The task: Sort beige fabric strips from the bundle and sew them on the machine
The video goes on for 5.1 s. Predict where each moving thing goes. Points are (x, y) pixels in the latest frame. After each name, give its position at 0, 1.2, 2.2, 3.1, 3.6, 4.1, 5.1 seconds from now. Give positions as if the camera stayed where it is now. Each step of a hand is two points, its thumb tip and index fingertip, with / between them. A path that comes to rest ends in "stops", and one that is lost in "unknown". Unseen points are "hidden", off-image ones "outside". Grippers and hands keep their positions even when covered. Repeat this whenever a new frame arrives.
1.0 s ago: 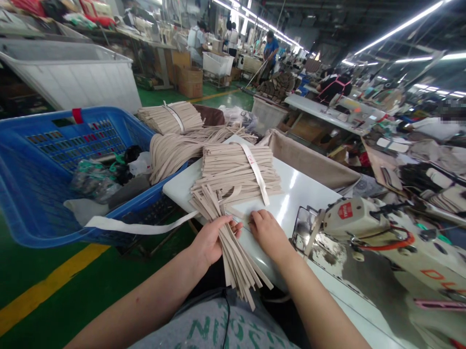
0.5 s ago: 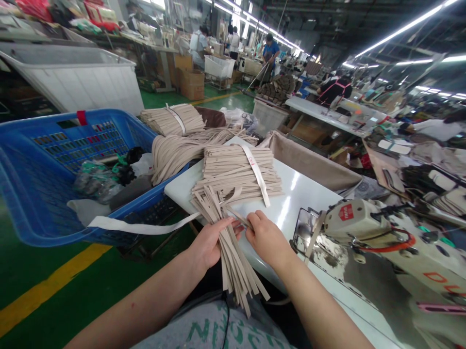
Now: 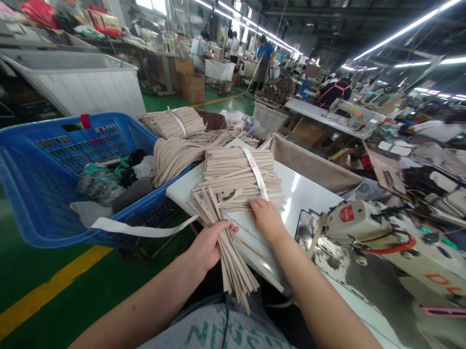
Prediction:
right hand: (252, 209)/(247, 204) (259, 228)/(255, 228) (250, 220)/(248, 220) (249, 216)/(249, 207) (254, 219)/(254, 215) (259, 214)/(258, 215) (259, 222)/(260, 224)

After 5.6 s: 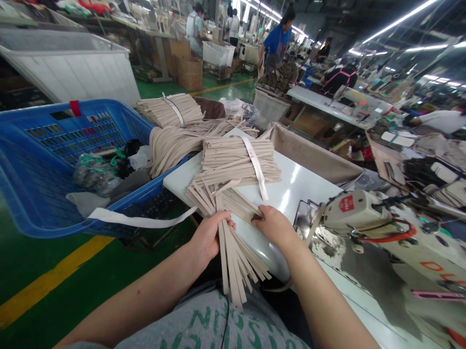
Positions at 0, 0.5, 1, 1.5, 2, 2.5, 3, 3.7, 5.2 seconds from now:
bunch of beige fabric strips: (227, 236) (228, 237) (232, 232) (228, 236) (226, 234) (226, 234) (226, 235) (226, 234) (238, 234)
left hand: (231, 213)/(228, 216) (230, 213)/(228, 216) (234, 207)/(236, 208) (230, 213)/(231, 210) (228, 212)/(227, 212) (228, 212)/(227, 213) (228, 211)/(227, 214) (228, 211)/(227, 212) (247, 214)/(247, 213)
right hand: (255, 221)/(258, 220) (256, 220)/(256, 219) (245, 224)/(243, 221) (252, 194)/(251, 179) (252, 205)/(251, 202) (254, 207)/(254, 206) (250, 214)/(253, 212) (249, 195)/(244, 188) (240, 233)/(237, 218)

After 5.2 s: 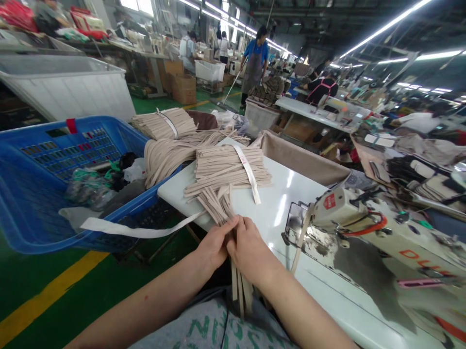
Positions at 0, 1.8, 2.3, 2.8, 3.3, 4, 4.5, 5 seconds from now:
bunch of beige fabric strips: (232, 238) hidden outside hidden hidden hidden hidden hidden
bunch of beige fabric strips: hidden hidden hidden hidden hidden (219, 195) (221, 206) (217, 222)

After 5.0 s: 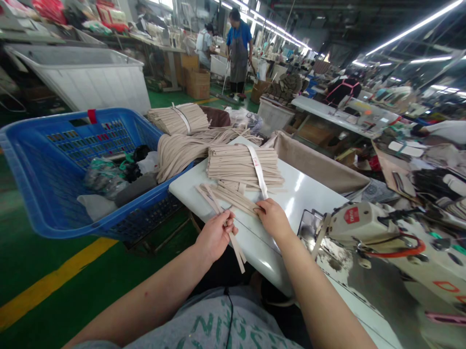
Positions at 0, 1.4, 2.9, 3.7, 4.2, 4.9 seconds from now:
right hand: (257, 208)/(254, 208) (250, 216)/(251, 208) (254, 220)/(250, 218) (249, 223)/(245, 226) (256, 217)/(253, 218) (250, 209)/(247, 208)

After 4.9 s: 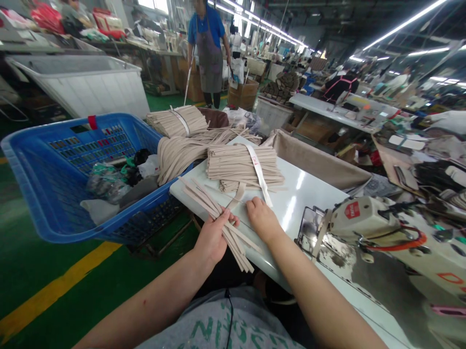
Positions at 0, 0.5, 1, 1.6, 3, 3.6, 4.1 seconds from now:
bunch of beige fabric strips: (224, 225) (227, 227) (225, 224) (227, 230) (230, 234) (226, 234) (226, 235)
left hand: (232, 209)/(226, 212) (235, 207)/(232, 208) (228, 203)/(225, 207) (232, 209)/(230, 212) (235, 217)/(234, 215) (233, 219)/(231, 217) (232, 219)/(230, 216)
right hand: (250, 208)/(247, 207) (251, 196)/(249, 196) (256, 187)/(251, 185) (264, 195)/(261, 186) (248, 219)/(254, 223) (249, 220)/(251, 217) (247, 223)/(247, 225)

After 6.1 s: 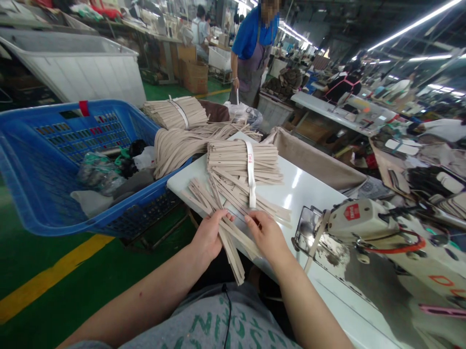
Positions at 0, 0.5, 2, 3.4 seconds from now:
left hand: (229, 208)/(226, 212) (227, 212)/(227, 214) (227, 212)/(223, 217) (232, 214)/(226, 222)

